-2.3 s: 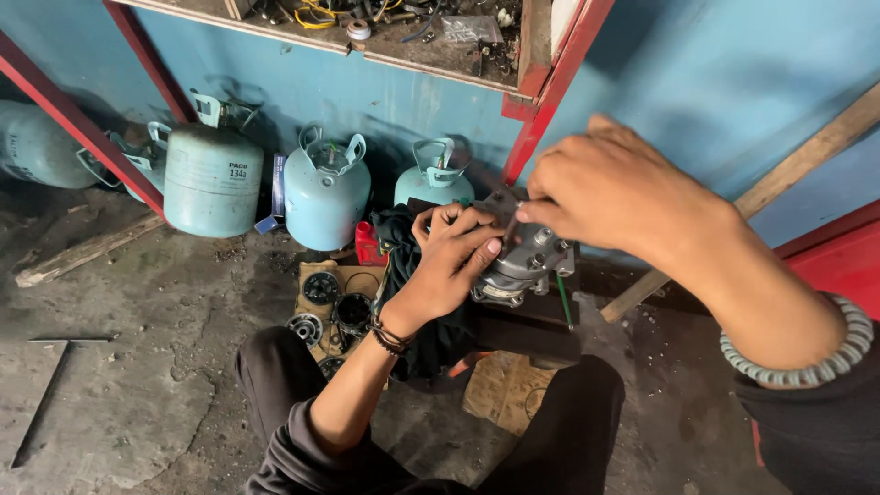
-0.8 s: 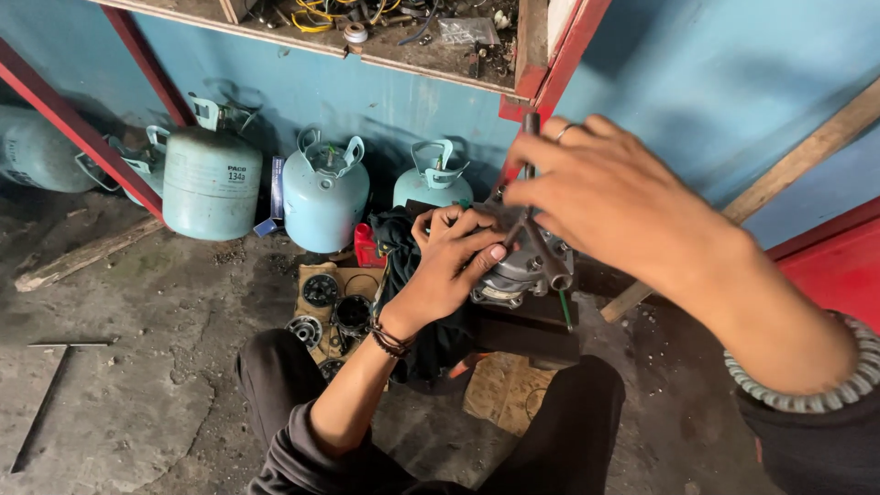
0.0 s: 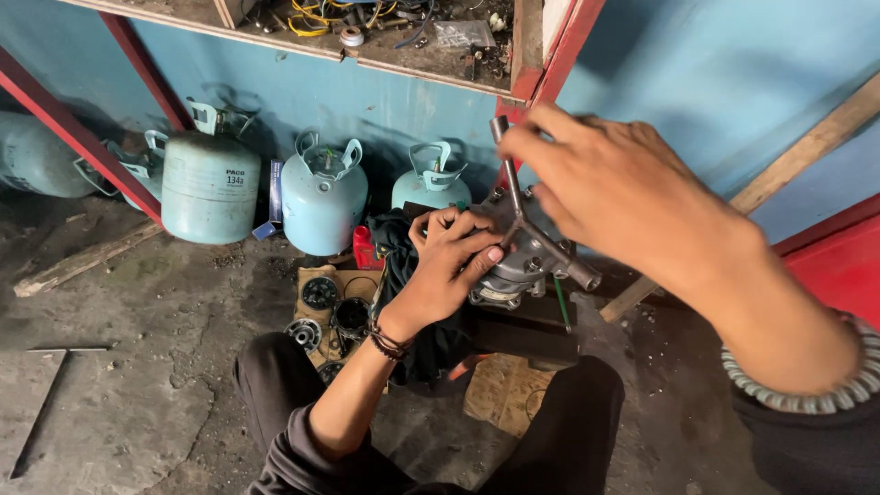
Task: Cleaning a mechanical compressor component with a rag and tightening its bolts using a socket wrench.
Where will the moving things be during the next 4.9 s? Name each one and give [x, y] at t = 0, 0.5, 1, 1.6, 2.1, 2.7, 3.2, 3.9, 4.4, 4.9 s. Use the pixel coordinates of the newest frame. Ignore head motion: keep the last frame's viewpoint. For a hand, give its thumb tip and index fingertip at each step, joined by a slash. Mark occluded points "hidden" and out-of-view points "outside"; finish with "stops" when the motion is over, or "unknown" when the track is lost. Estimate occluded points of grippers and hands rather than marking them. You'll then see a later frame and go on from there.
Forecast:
Y-shaped metal socket wrench: [521, 220] [508, 206] [512, 207] [523, 186] [533, 210] [530, 212] [514, 214] [514, 211] [624, 168] [614, 173]
left hand: [500, 248]/[512, 247] [480, 270]/[507, 234] [482, 280]/[502, 214] [499, 279]/[502, 217] [504, 281]/[506, 236] [502, 280]/[503, 244] [494, 282]/[501, 243] [503, 279]/[503, 235] [514, 278]/[523, 220] [534, 214]/[580, 181]
right hand: [544, 186]/[528, 161] [514, 225]/[552, 235] [505, 228]/[540, 245] [525, 205]/[536, 207] [543, 230]/[537, 237] [546, 239]/[532, 249] [537, 235]/[507, 223] [526, 226]/[515, 220] [642, 188]/[607, 178] [632, 189]/[599, 187]

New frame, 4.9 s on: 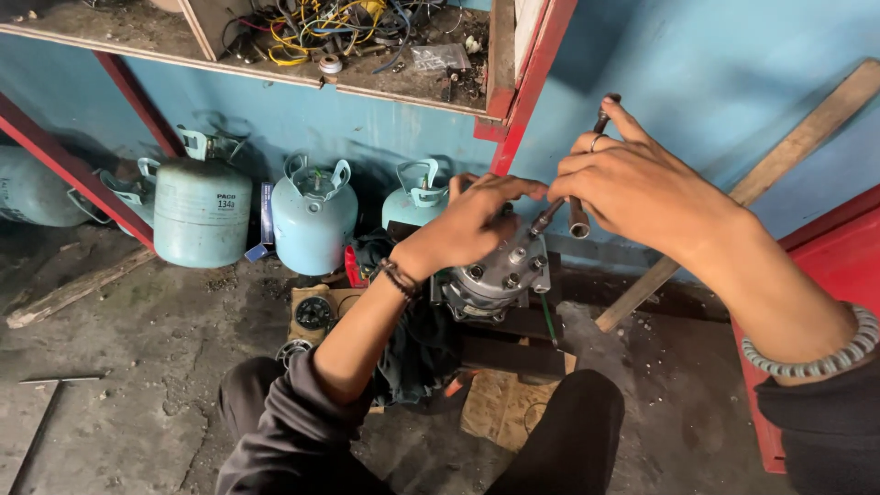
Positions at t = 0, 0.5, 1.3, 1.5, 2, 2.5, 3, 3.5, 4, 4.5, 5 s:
left hand: [500, 229]/[542, 196] [517, 228]/[540, 215] [536, 233]/[542, 218] [543, 233]/[542, 221] [545, 226]/[545, 216] [544, 230]/[546, 220] [539, 228]/[546, 220] [542, 226]/[542, 222] [537, 225]/[543, 224] [544, 226]/[546, 219] [540, 229]/[539, 223]
right hand: [590, 202]/[559, 201] [579, 204]/[554, 203] [552, 193]/[563, 184] [548, 194]/[564, 182] [598, 179]/[549, 172] [552, 187]/[593, 219] [580, 192]/[568, 184] [580, 162]/[579, 156] [560, 188]/[594, 198] [593, 176]/[557, 170] [536, 184]/[587, 209]

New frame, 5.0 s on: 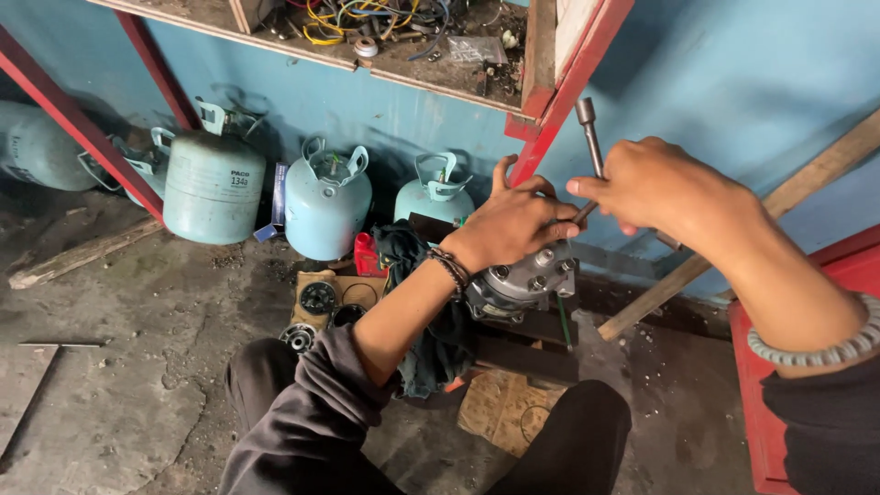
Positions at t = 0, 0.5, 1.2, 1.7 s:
right hand: [575, 186]/[625, 216] [621, 206]/[618, 193] [638, 203]/[608, 182] [591, 173]/[639, 221]

